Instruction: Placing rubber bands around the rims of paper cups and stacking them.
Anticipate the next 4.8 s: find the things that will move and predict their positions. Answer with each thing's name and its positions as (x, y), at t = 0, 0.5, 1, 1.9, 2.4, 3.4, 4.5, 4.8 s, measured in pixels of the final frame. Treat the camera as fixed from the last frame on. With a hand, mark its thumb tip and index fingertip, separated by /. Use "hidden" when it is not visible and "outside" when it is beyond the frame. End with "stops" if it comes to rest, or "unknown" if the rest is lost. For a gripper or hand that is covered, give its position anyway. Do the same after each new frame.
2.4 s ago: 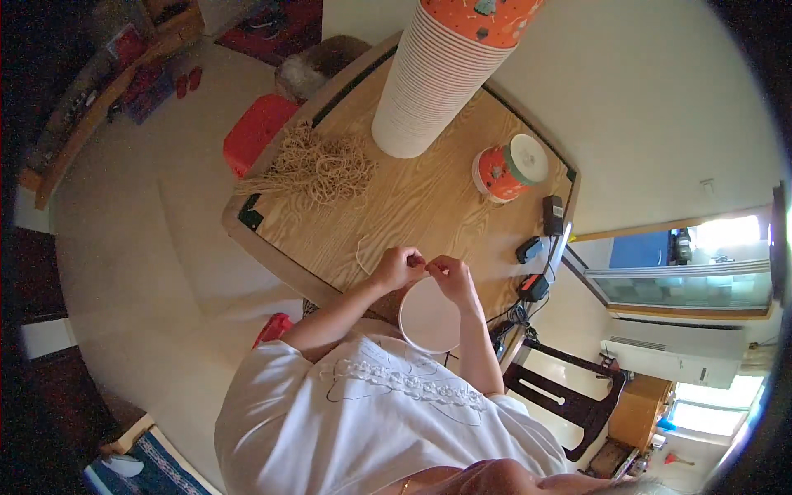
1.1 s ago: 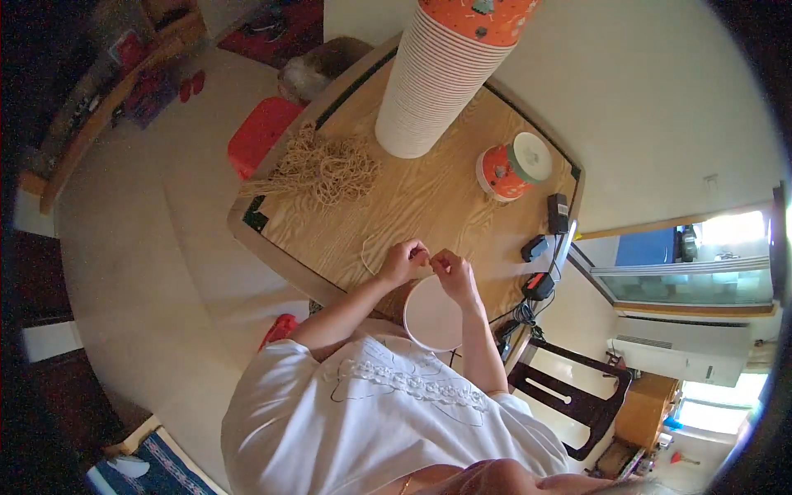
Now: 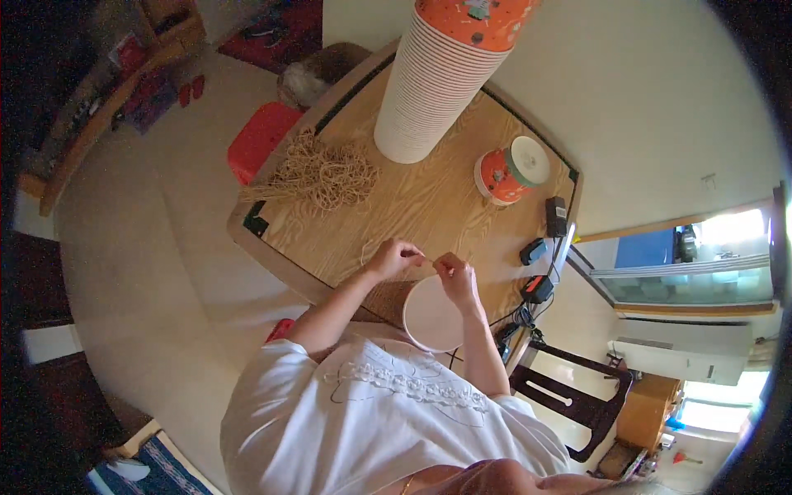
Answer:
orange paper cup with white inside: (434, 313) (439, 307) (438, 303) (437, 317) (438, 320) (424, 287) (415, 280) (415, 280)
thin tan cord: (364, 251) (365, 254) (366, 255) (367, 259) (365, 255) (397, 239) (426, 280) (418, 257)
left hand: (423, 259)/(423, 256) (432, 254)/(429, 252) (434, 252)/(432, 251) (425, 263)/(424, 259) (431, 280)/(429, 276) (390, 256)/(397, 249) (430, 268)/(427, 274) (418, 265)/(427, 272)
right hand: (438, 264)/(438, 264) (442, 252)/(441, 261) (434, 254)/(438, 261) (439, 276)/(441, 280) (442, 281)/(442, 285) (461, 291)/(462, 278) (439, 293)/(440, 290) (395, 320)/(397, 317)

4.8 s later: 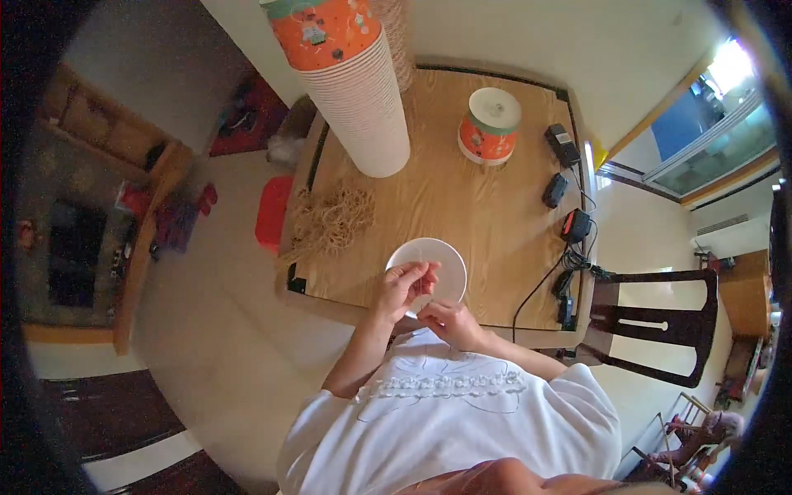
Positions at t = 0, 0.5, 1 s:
left hand: (422, 263)/(435, 265) (408, 267)/(417, 268) (424, 271)/(428, 267)
right hand: (428, 319)/(426, 316) (463, 263)/(468, 251) (454, 279)/(456, 259)

